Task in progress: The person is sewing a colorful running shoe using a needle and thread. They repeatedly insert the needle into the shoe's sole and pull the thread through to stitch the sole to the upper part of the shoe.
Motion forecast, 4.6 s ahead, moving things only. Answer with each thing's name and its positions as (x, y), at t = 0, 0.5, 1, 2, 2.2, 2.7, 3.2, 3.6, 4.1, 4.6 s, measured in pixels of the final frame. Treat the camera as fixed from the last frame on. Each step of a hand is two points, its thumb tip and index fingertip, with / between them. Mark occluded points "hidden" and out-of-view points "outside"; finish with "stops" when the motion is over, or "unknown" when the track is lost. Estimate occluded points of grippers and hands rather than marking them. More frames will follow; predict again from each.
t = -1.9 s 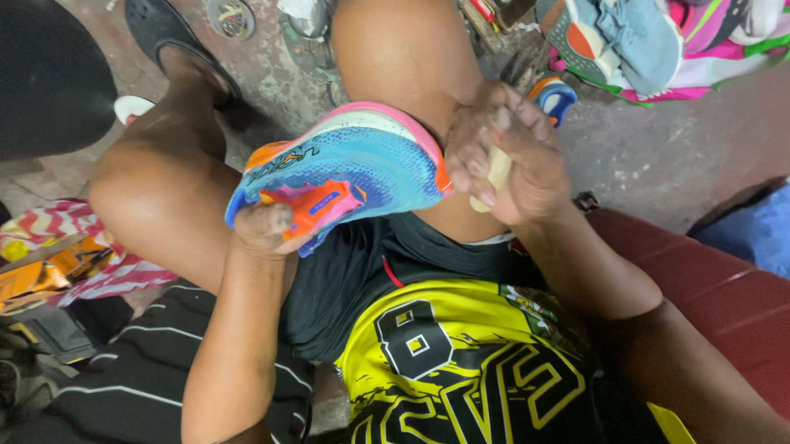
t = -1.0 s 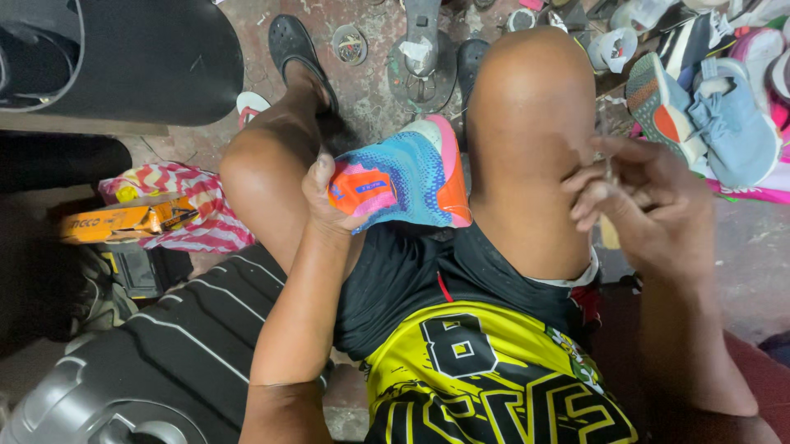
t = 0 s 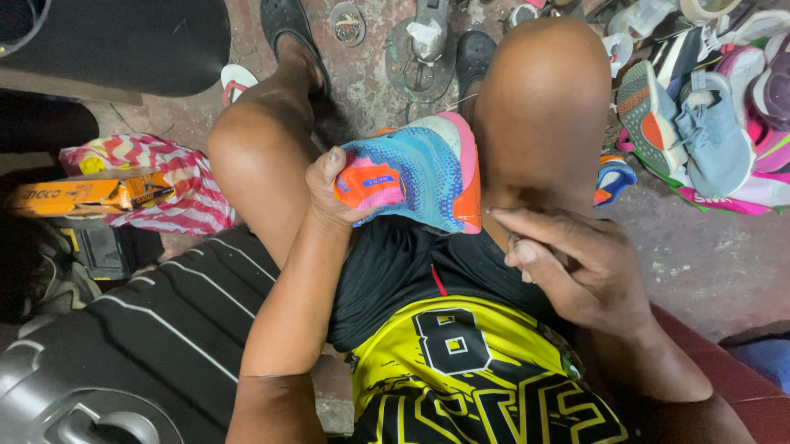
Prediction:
blue, pink and orange Hoka running shoe: (407, 176) (410, 172) (412, 167) (410, 161) (408, 160) (404, 166) (405, 166) (407, 162) stops
right hand: (520, 245)/(504, 213) (510, 246)/(489, 210) (513, 241)/(497, 203) (514, 230)/(496, 194) (511, 233)/(497, 196) (503, 247)/(483, 209) (508, 250)/(480, 212) (509, 239)/(487, 205) (511, 235)/(491, 201) (511, 230)/(491, 196)

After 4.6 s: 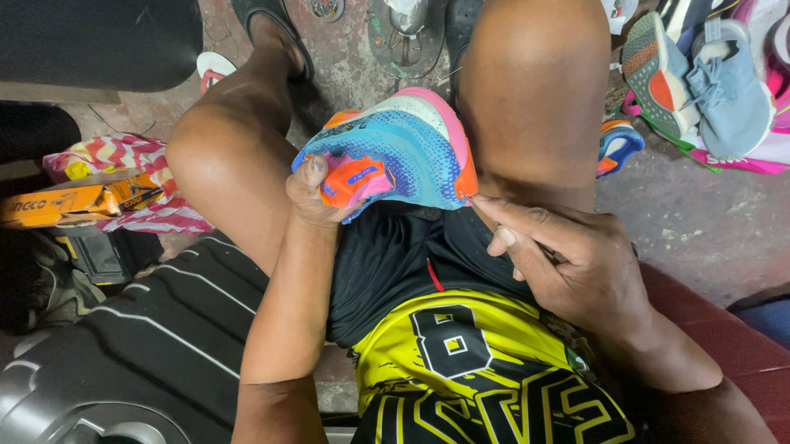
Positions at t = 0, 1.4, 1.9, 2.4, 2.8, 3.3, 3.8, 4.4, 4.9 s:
blue, pink and orange Hoka running shoe: (391, 153) (380, 132) (376, 130) (369, 130) (366, 128) (367, 139) (370, 157) (385, 144) (426, 152)
sewing awl with cream handle: (528, 241) (551, 169) (536, 170) (534, 168) (525, 155) (508, 165) (423, 247) stops
left hand: (317, 165)/(366, 114) (388, 172)/(410, 123) (385, 169)/(407, 122) (386, 177)/(408, 127) (392, 178)/(410, 139) (398, 182)/(412, 152) (320, 191)/(359, 168) (294, 212)/(310, 206) (238, 249)/(231, 242)
right hand: (508, 230)/(484, 195) (550, 194)/(527, 152) (545, 181)/(519, 150) (548, 196)/(525, 163) (535, 170)/(515, 150) (510, 173)/(510, 158) (344, 316)/(340, 223) (364, 190)/(394, 201) (432, 195)/(468, 215)

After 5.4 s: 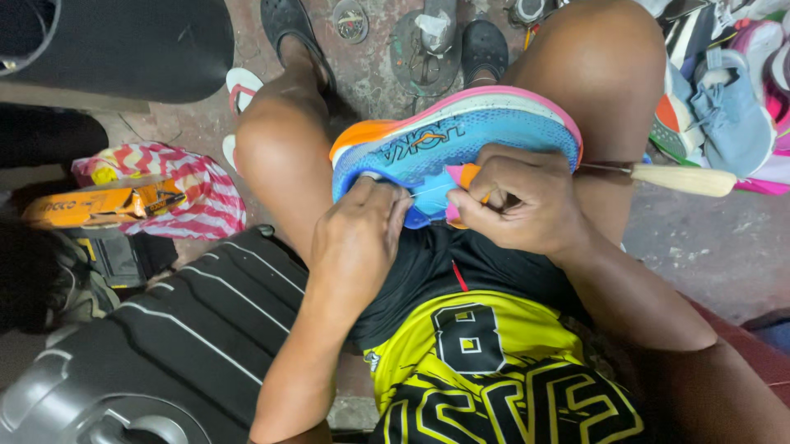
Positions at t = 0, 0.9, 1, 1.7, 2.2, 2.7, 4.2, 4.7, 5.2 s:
blue, pink and orange Hoka running shoe: (457, 148) (427, 133) (431, 128) (403, 151) (397, 153) (396, 148) (404, 149) (409, 149) (454, 111)
sewing awl with cream handle: (667, 178) (667, 178) (667, 178) (605, 153) (606, 148) (598, 153) (635, 131) (667, 108) (657, 154)
white sewing thread: (426, 190) hidden hidden hidden hidden hidden (536, 148) (557, 148) (571, 144)
left hand: (409, 203)/(400, 198) (405, 193)/(407, 172) (409, 194)/(412, 168) (402, 196)/(411, 155) (403, 194)/(418, 151) (396, 200)/(415, 150) (396, 211)/(412, 145) (404, 196)/(413, 147) (414, 159)/(403, 146)
right hand: (456, 191)/(486, 201) (409, 195)/(425, 187) (410, 201)/(419, 178) (586, 183)/(567, 161) (568, 178)/(558, 154) (575, 185)/(548, 154) (574, 165)/(564, 142) (585, 144)/(640, 133) (576, 180)/(631, 166)

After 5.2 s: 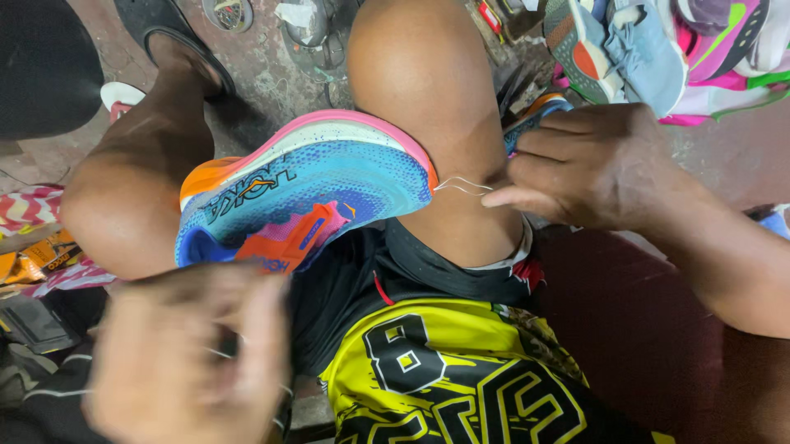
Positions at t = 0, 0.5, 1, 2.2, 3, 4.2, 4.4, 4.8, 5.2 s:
blue, pink and orange Hoka running shoe: (306, 192) (303, 193) (304, 194) (297, 197) (300, 212) (301, 209) (302, 207) (295, 209) (284, 212)
sewing awl with cream handle: (562, 173) (545, 167) (543, 165) (508, 194) (534, 199) (527, 225) (523, 225) (505, 222) (528, 206)
white sewing thread: (462, 185) (482, 178) (474, 172) (436, 192) (435, 192) (431, 184) (429, 182) (428, 184) (436, 199)
left hand: (272, 267)/(247, 264) (461, 199)/(472, 167) (464, 194)/(459, 176) (408, 196)/(400, 169) (410, 196)/(400, 165) (407, 182)/(402, 152) (405, 180)/(400, 153) (404, 183)/(395, 154) (388, 185)/(383, 158)
right hand: (490, 202)/(544, 177) (485, 190)/(545, 168) (486, 181)/(544, 166) (452, 193)/(447, 174) (476, 193)/(474, 186) (476, 188)/(468, 176) (465, 187)/(463, 179) (468, 198)/(473, 201) (469, 202)/(458, 186)

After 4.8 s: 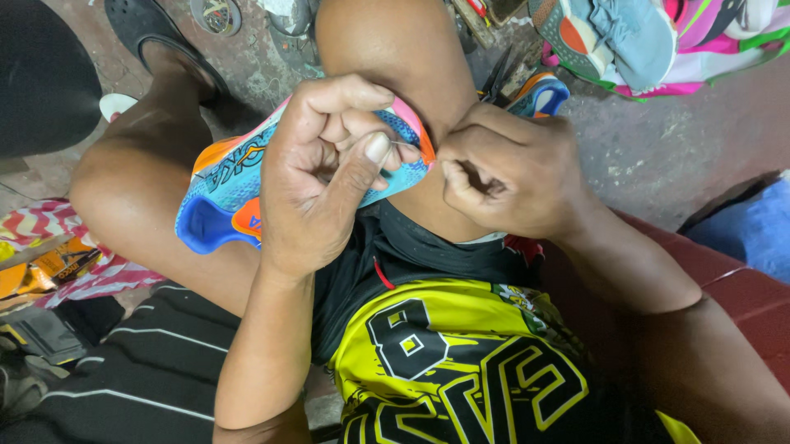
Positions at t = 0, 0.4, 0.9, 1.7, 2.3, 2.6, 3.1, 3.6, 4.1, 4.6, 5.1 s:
blue, pink and orange Hoka running shoe: (281, 170) (270, 172) (276, 172) (284, 177) (288, 179) (279, 166) (279, 174) (286, 186) (283, 186) (281, 204) (264, 222)
sewing awl with cream handle: (488, 184) (508, 165) (501, 200) (555, 190) (699, 108) (658, 146) (552, 150) (550, 60) (505, 134) (554, 195) (539, 190)
white sewing thread: (410, 146) (418, 160) (452, 171) (504, 171) (491, 165) (498, 184) (438, 198) (446, 205) (448, 206) (487, 210) (491, 194)
left hand: (385, 140)/(375, 112) (369, 142)/(363, 116) (386, 155)/(384, 118) (465, 209)/(472, 117) (430, 217)/(427, 145) (418, 191)/(416, 131) (457, 213)/(410, 114) (472, 223)/(416, 92) (469, 214)/(401, 82) (501, 224)/(411, 89) (249, 307)/(249, 305)
right hand: (452, 164)/(455, 164) (452, 166)/(440, 149) (485, 175)/(480, 179) (570, 164)/(557, 171) (624, 93)/(621, 93) (600, 162)/(595, 156) (474, 192)/(471, 150) (521, 71)/(527, 74) (530, 97)/(494, 109) (522, 193)/(527, 163) (532, 219)/(518, 165)

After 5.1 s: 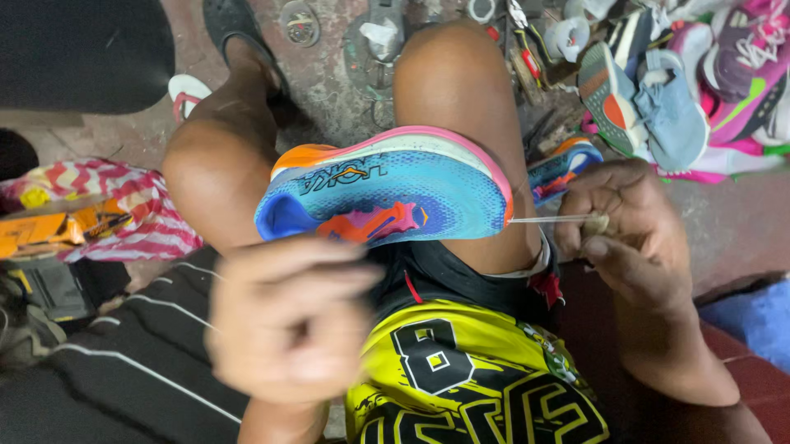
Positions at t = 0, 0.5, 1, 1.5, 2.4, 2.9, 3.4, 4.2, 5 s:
blue, pink and orange Hoka running shoe: (385, 189) (399, 200) (390, 201) (389, 188) (399, 185) (391, 182) (386, 174) (380, 167) (391, 187)
sewing awl with cream handle: (595, 224) (566, 228) (561, 230) (555, 205) (545, 225) (550, 223) (590, 201) (546, 185) (580, 172)
white sewing thread: (549, 220) (560, 225) (553, 222) (241, 234) (245, 224) (241, 216) (524, 208) (240, 201) (238, 228)
left hand: (347, 259)/(360, 254) (358, 262)/(363, 246) (364, 237)/(330, 257) (155, 247)/(154, 259) (353, 221)/(351, 211) (370, 217)/(372, 194) (368, 213)/(369, 177) (365, 200)/(358, 181) (369, 235)/(370, 190)
right hand: (583, 248)/(579, 199) (513, 223)/(553, 185) (511, 226)/(546, 188) (504, 211)/(534, 171) (492, 241)/(527, 159) (503, 257)/(523, 172) (558, 207)/(553, 215) (503, 175)/(510, 189) (541, 162)/(543, 179)

